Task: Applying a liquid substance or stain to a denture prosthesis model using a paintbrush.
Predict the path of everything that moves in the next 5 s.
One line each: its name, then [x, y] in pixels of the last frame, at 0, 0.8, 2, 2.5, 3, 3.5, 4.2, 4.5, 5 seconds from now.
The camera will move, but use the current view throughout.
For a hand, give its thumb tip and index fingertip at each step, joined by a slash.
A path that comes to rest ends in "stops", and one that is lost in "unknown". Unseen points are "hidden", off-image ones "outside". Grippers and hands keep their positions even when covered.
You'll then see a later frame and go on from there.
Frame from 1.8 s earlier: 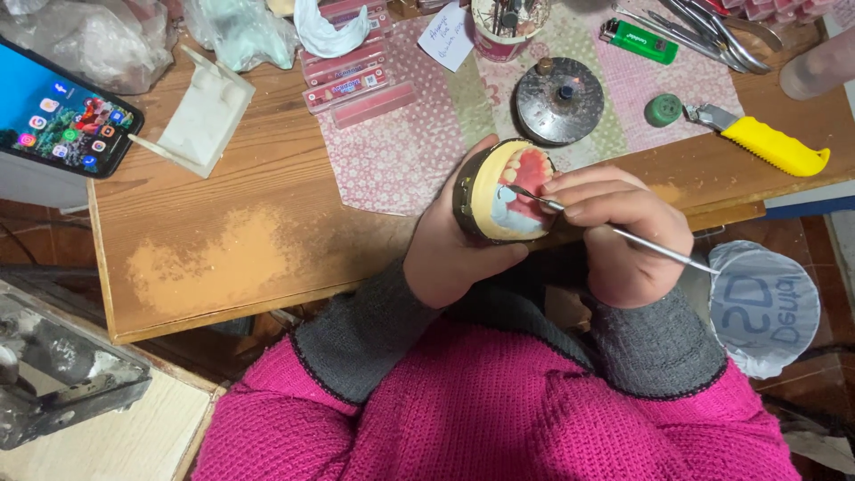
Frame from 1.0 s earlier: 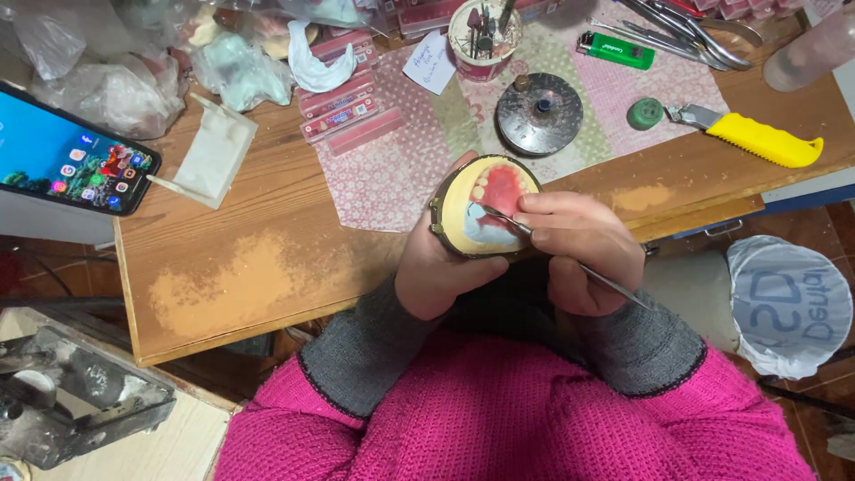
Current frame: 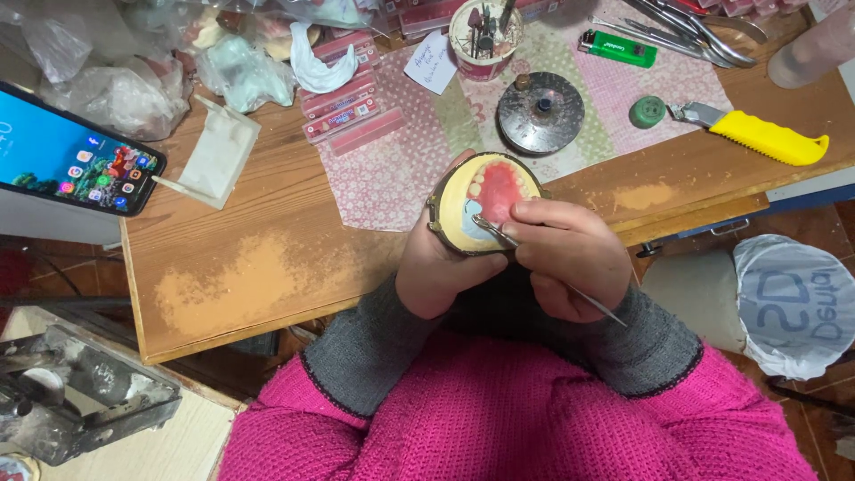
dental flask with denture model: [484, 203] [487, 202] [487, 200] [489, 220] [495, 251] [496, 262] [511, 275] stops
metal wax carving tool: [550, 270] [569, 252] [644, 181] [633, 127] [636, 125] [734, 206] [668, 222] [673, 230] [679, 231]
left hand: [503, 262]/[473, 157] [501, 260]/[472, 156] [499, 257]/[493, 174] [429, 238]/[504, 189] [426, 230]/[505, 224] [455, 253]/[527, 225] [477, 253]/[544, 253] [476, 248]/[544, 258] [467, 246]/[538, 255]
right hand: [538, 263]/[522, 252] [546, 241]/[534, 228] [622, 159]/[618, 144] [618, 118]/[606, 105] [623, 116]/[613, 103] [739, 223]/[685, 223] [682, 233]/[630, 247] [680, 245]/[633, 255] [685, 244]/[637, 257]

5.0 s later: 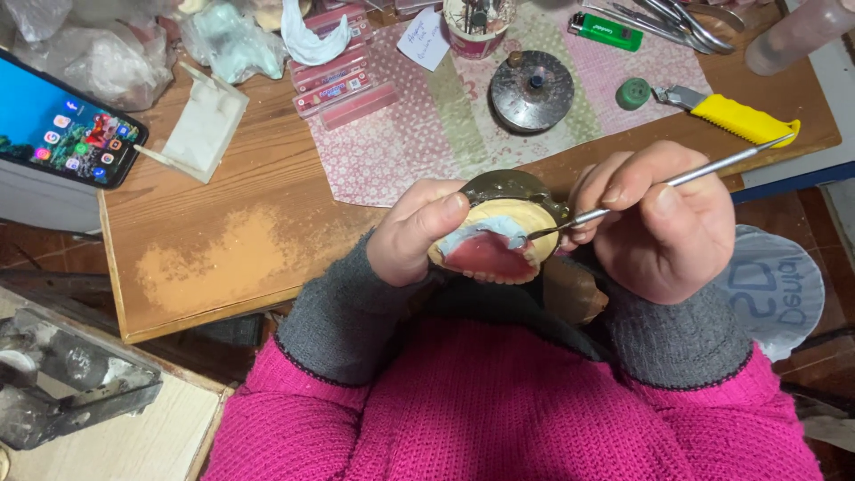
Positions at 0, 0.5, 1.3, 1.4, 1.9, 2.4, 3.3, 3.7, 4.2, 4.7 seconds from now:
dental flask with denture model: [497, 230] [498, 222] [494, 218] [494, 217] [496, 219] [496, 217] [496, 216] [496, 216] [463, 193] [496, 205]
metal wax carving tool: [661, 184] [671, 203] [662, 294] [662, 295] [682, 285] [689, 276] [664, 295] [671, 286] [646, 120] [605, 120]
left hand: [460, 202]/[527, 216] [451, 192]/[521, 200] [441, 190]/[512, 191] [442, 188]/[512, 192] [445, 192]/[515, 192] [445, 190]/[514, 195] [444, 185]/[511, 190] [443, 184]/[510, 187] [392, 169]/[475, 170] [430, 199]/[475, 169]
right hand: [667, 196]/[621, 212] [662, 215]/[621, 222] [609, 280]/[595, 262] [608, 281]/[594, 262] [617, 267]/[597, 254] [617, 245]/[601, 246] [599, 265]/[588, 249] [620, 256]/[605, 246] [641, 174]/[636, 85] [607, 125]/[604, 114]

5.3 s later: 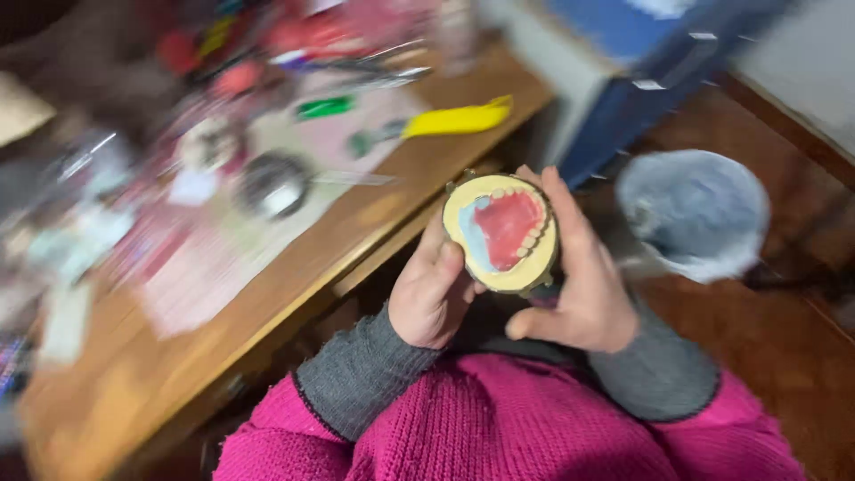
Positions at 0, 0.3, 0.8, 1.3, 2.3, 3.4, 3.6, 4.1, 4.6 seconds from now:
dental flask with denture model: [501, 232] [845, 152] hidden outside outside stops
left hand: [449, 245]/[468, 197] [835, 155]/[784, 101] outside outside outside unknown
right hand: [502, 328]/[555, 171] [792, 223]/outside unknown

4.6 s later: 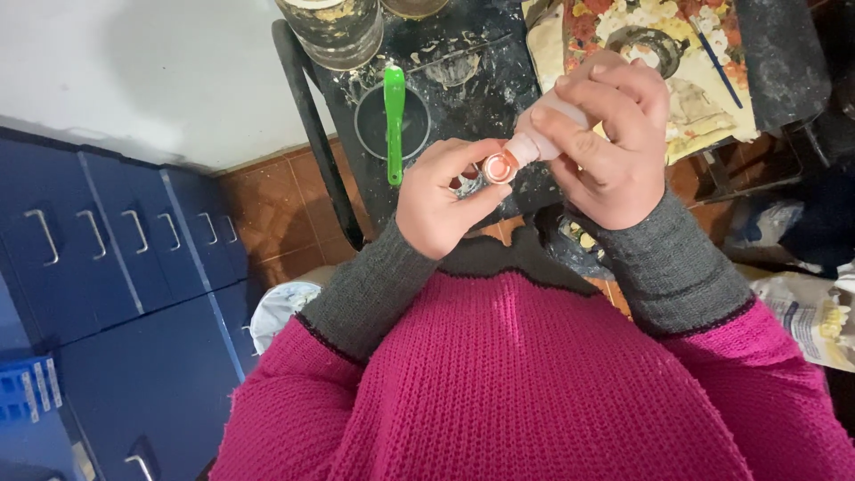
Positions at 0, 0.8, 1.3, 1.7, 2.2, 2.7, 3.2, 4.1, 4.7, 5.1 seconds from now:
small white bottle cap: [498, 168] [457, 179] [496, 183] [576, 151] [608, 149] [601, 159] [587, 159] [572, 168] stops
small plastic bottle of pink liquid: [548, 127] [485, 134] stops
blue paintbrush: [717, 64] [717, 64] [720, 53] [784, 28] [776, 160] [699, 162] [677, 119] [652, 68] [619, 68] [703, 73]
left hand: [504, 188]/[501, 147] [463, 195]/[458, 159] [506, 200]/[499, 165] [586, 165]/[581, 133] [615, 160]/[615, 133] [604, 168]/[603, 145] [591, 168]/[595, 143] [577, 176]/[577, 151] stops
right hand: [547, 139]/[537, 112] [481, 157]/[491, 116] [710, 64]/[715, 56] [766, 67]/[775, 45] [740, 152]/[724, 151] [657, 159]/[664, 154] [644, 116]/[649, 116] [628, 89]/[634, 85] [610, 89]/[608, 86] [687, 75]/[682, 86]

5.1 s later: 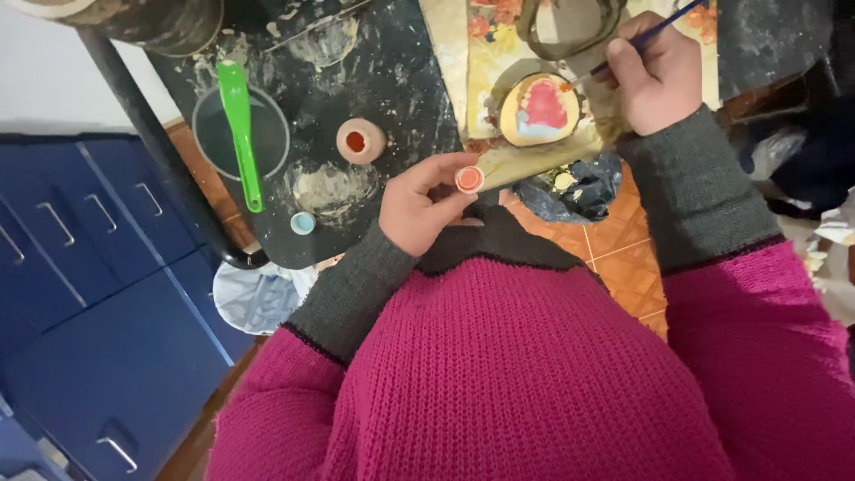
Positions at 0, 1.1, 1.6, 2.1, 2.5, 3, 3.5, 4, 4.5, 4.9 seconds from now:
small white bottle cap: [469, 179] [510, 152] [518, 159] [481, 163] [478, 172] [481, 175] [490, 176] stops
blue paintbrush: [639, 41] [632, 182] [592, 219] [589, 153] [604, 164] [606, 153] [612, 152] [652, 143] [640, 153] [641, 155]
left hand: [470, 193]/[472, 160] [511, 175]/[517, 137] [518, 176]/[524, 145] [482, 181]/[486, 151] [479, 190]/[486, 156] [482, 192]/[489, 157] [491, 195]/[498, 162] stops
right hand: [619, 43]/[614, 57] [607, 163]/[603, 157] [559, 200]/[555, 192] [560, 145]/[564, 144] [574, 150]/[575, 151] [582, 139]/[581, 142] [588, 138]/[589, 141] [615, 133]/[608, 137] [603, 146]/[598, 145] [614, 145]/[605, 144]

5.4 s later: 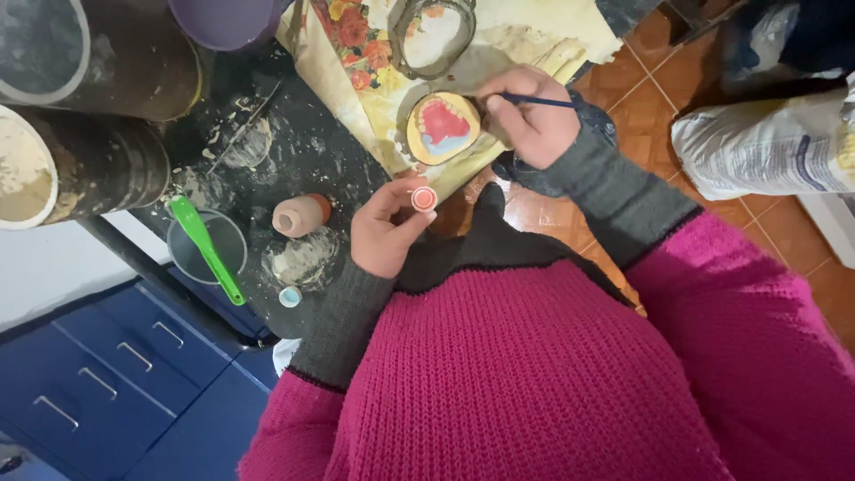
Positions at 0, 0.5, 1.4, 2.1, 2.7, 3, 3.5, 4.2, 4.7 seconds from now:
small white bottle cap: [423, 199] [416, 200] [400, 214] [401, 218] [396, 223] [396, 224] [396, 225] [411, 215] [411, 213]
blue paintbrush: [524, 99] [509, 53] [384, 94] [473, 143] [423, 131] [389, 90] [381, 90] [519, 78] [511, 166]
left hand: [430, 215]/[423, 183] [424, 217]/[414, 185] [406, 227]/[397, 198] [406, 232]/[397, 202] [403, 238]/[392, 207] [403, 239]/[392, 208] [403, 241]/[393, 211] [419, 231]/[409, 200] [419, 228]/[412, 198]
right hand: [495, 100]/[485, 96] [491, 75]/[490, 80] [395, 134]/[406, 122] [454, 149]/[461, 150] [413, 145]/[420, 136] [389, 117]/[410, 101] [382, 117]/[385, 105] [501, 79]/[502, 88] [484, 166]/[480, 163]

